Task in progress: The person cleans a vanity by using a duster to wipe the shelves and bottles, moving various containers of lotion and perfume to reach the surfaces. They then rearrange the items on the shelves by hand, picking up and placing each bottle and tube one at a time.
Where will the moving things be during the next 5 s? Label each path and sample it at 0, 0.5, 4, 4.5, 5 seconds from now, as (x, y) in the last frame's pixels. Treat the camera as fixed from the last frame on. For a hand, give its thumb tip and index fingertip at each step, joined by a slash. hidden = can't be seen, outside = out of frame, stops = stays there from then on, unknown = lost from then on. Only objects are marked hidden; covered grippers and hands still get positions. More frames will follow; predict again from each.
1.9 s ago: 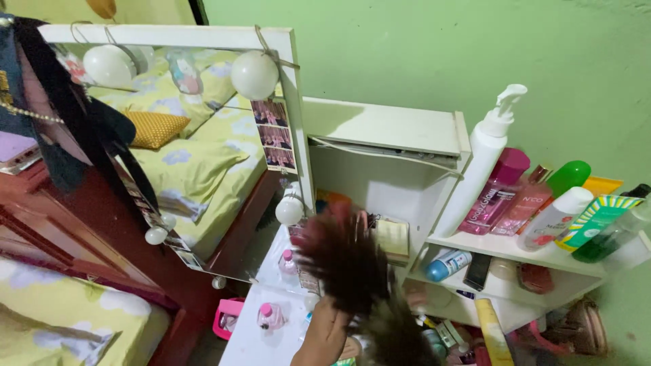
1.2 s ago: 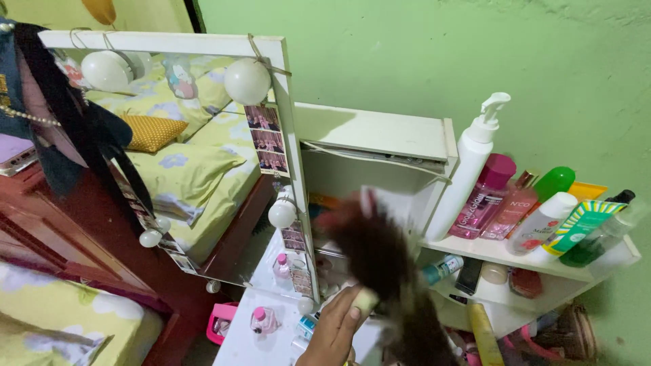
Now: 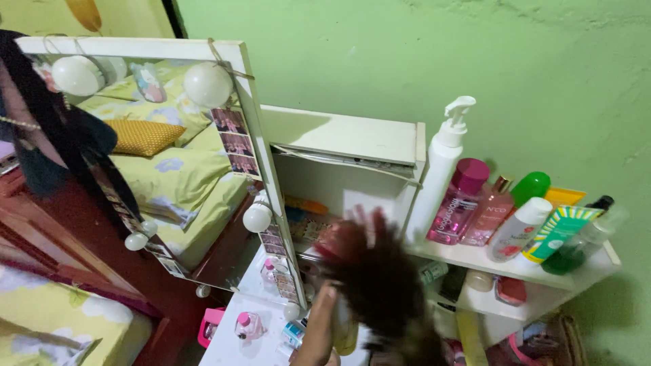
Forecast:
feather duster: (384, 293) (345, 301) hidden (368, 359) (341, 308)
roll-on bottle with pale yellow cap: (345, 327) hidden (304, 306) (280, 317) (329, 345)
left hand: (335, 294)/(344, 280) (314, 276)/(335, 265) (307, 308)/(311, 288) (273, 315)/(268, 298) (333, 344)/(326, 318)
right hand: (363, 244)/(343, 224) (346, 294)/(333, 272) unknown

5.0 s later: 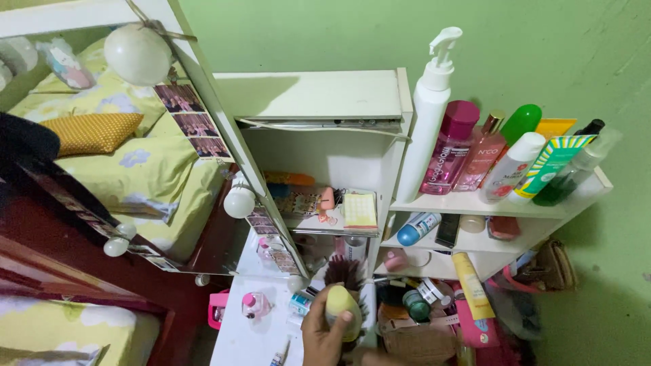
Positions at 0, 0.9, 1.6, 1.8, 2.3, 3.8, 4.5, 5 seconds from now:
roll-on bottle with pale yellow cap: (343, 311) (386, 284) (406, 271) (422, 264) hidden (517, 93) (501, 123) (504, 123)
pink N'CO perfume bottle: (481, 156) (481, 156) (502, 128) (542, 119) (467, 266) (414, 239) (413, 243) (434, 244)
left hand: (347, 309)/(336, 286) (395, 293)/(389, 267) (414, 286)/(407, 261) (430, 280)/(425, 261) (462, 268)/(453, 232) (444, 254)/(451, 237) (436, 260)/(450, 244) (443, 262)/(467, 247)

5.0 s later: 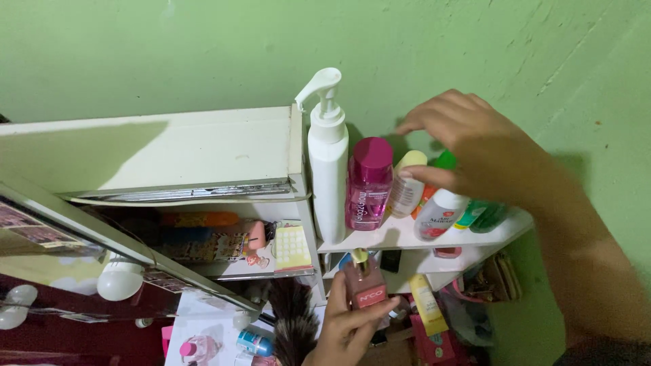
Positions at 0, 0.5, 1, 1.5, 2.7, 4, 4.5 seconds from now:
pink N'CO perfume bottle: (366, 284) (403, 255) (406, 219) (409, 210) (413, 202) stops
roll-on deodorant with blue cap: (347, 261) (347, 261) (347, 261) (347, 261) (347, 261) (350, 284) outside
left hand: (371, 316)/(393, 301) (417, 285)/(425, 281) (404, 252)/(388, 239) (398, 245)/(384, 232) (338, 328)/(336, 312) outside outside/(302, 355)
right hand: (407, 187)/(404, 141) (418, 285)/(401, 231) (408, 244)/(424, 201) (412, 241)/(420, 236) (399, 301)/(404, 287) (369, 294)/(370, 287) outside/(311, 352)

